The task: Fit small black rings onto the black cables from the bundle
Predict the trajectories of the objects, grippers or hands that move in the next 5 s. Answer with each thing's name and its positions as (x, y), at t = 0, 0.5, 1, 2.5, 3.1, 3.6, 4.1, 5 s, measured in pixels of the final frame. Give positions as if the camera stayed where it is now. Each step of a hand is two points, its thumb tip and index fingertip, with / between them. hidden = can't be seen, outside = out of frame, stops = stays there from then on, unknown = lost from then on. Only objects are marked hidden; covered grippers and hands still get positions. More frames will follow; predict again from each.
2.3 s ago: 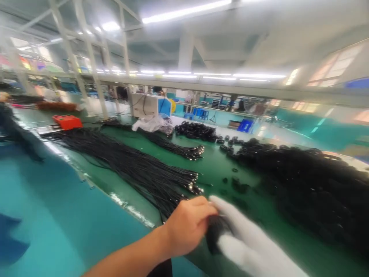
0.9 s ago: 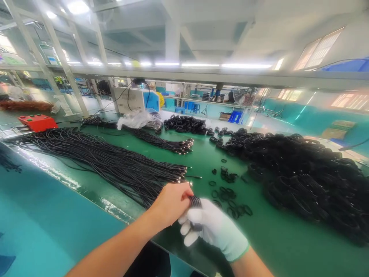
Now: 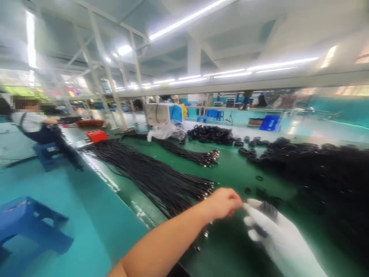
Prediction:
black cable with metal plugs: (265, 218) hidden hidden (250, 228) (232, 213) (228, 218) (224, 222) hidden
small black ring: hidden hidden (224, 246) (235, 210) hidden hidden hidden hidden
left hand: (241, 207)/(240, 208) (232, 222)/(227, 224) (223, 246)/(223, 246) (231, 203)/(232, 198) (233, 202)/(235, 196) (232, 219)/(226, 221) (214, 210)/(228, 211) (184, 216)/(187, 217)

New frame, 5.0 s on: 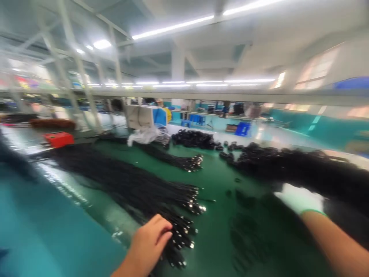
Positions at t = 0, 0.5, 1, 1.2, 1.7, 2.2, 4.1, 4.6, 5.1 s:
black cable with metal plugs: hidden hidden hidden hidden (144, 182) (198, 186) (231, 256) (237, 230) (229, 249)
left hand: (168, 231)/(171, 232) (149, 190)/(153, 188) (155, 188)/(158, 187) (152, 189)/(152, 183) (137, 177)/(140, 178) (187, 177)/(191, 174) (225, 233)/(220, 230) (208, 245)/(208, 256) (207, 215)/(206, 225)

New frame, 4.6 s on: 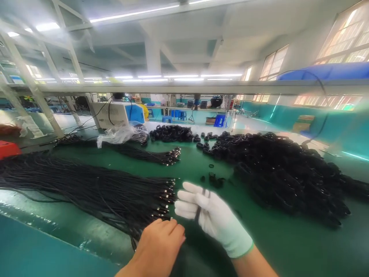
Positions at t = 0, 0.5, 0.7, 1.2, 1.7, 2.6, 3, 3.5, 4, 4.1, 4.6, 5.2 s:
black cable with metal plugs: (200, 209) (192, 227) (201, 209) (188, 231) (193, 217) (179, 238) (183, 246) (182, 235) (180, 261) (180, 267) (174, 256) (181, 231)
left hand: (177, 228)/(178, 238) (178, 202)/(178, 211) (168, 209)/(171, 214) (181, 233)/(177, 231) (167, 207)/(169, 217) (177, 222)/(172, 220) (176, 223)/(175, 223) (181, 229)/(176, 226) unknown
right hand: (198, 196)/(192, 194) (193, 218)/(179, 214) (202, 194)/(193, 190) (182, 229)/(170, 223) (193, 202)/(183, 192) (172, 235)/(164, 230) (180, 236)/(167, 239) (178, 251)/(168, 256) unknown

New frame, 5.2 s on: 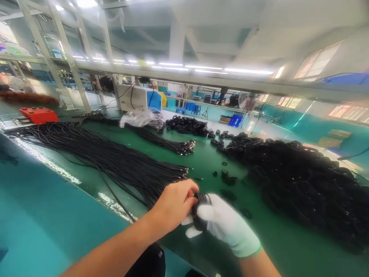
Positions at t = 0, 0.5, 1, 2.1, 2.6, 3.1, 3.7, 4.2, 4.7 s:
black cable with metal plugs: (200, 212) (197, 212) (213, 203) (224, 196) (216, 200) (201, 203) (217, 203) (205, 195) (200, 194)
small black ring: hidden hidden hidden hidden (197, 219) (203, 217) (203, 194) hidden hidden
left hand: (192, 199)/(200, 194) (190, 202)/(193, 200) (196, 192)/(199, 190) (205, 184)/(203, 191) (194, 215)/(201, 215) (201, 223)/(203, 199) (204, 187)/(204, 186) (201, 185)/(212, 183) (202, 184)/(203, 181)
right hand: (198, 211)/(186, 204) (189, 214)/(185, 213) (211, 200)/(203, 196) (222, 198)/(209, 188) (210, 205)/(204, 191) (193, 212)/(196, 182) (219, 210)/(204, 188) (215, 183)/(197, 190) (211, 182)/(193, 187)

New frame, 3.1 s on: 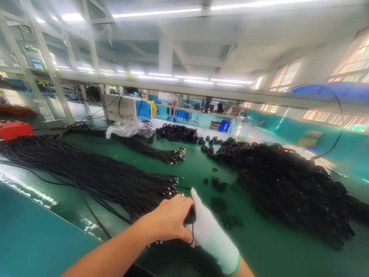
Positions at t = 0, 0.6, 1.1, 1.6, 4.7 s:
black cable with metal plugs: (190, 215) (204, 215) (193, 207) (189, 206) hidden
small black ring: (193, 232) (190, 206) hidden hidden hidden
left hand: (190, 238)/(192, 210) (191, 199)/(191, 198) (188, 197)/(200, 193) (189, 195)/(191, 191) (169, 203)/(172, 205)
right hand: (183, 227)/(185, 192) (205, 224)/(191, 200) (203, 192)/(184, 202) (199, 192)/(182, 199) (175, 233)/(161, 245)

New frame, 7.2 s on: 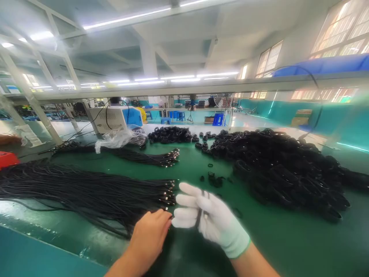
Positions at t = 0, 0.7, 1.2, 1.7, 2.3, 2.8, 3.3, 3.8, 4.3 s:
black cable with metal plugs: (200, 214) (192, 226) (178, 241) (180, 232) (183, 220) (173, 247) (173, 257) (154, 261) outside
left hand: (168, 219)/(171, 225) (168, 214)/(173, 221) (174, 240)/(169, 240) unknown
right hand: (200, 199)/(190, 195) (190, 216)/(180, 210) (172, 237)/(161, 237) (182, 215)/(172, 205) (174, 215)/(170, 207) (166, 243)/(162, 243) (169, 249)/(155, 257) (140, 276)/outside outside

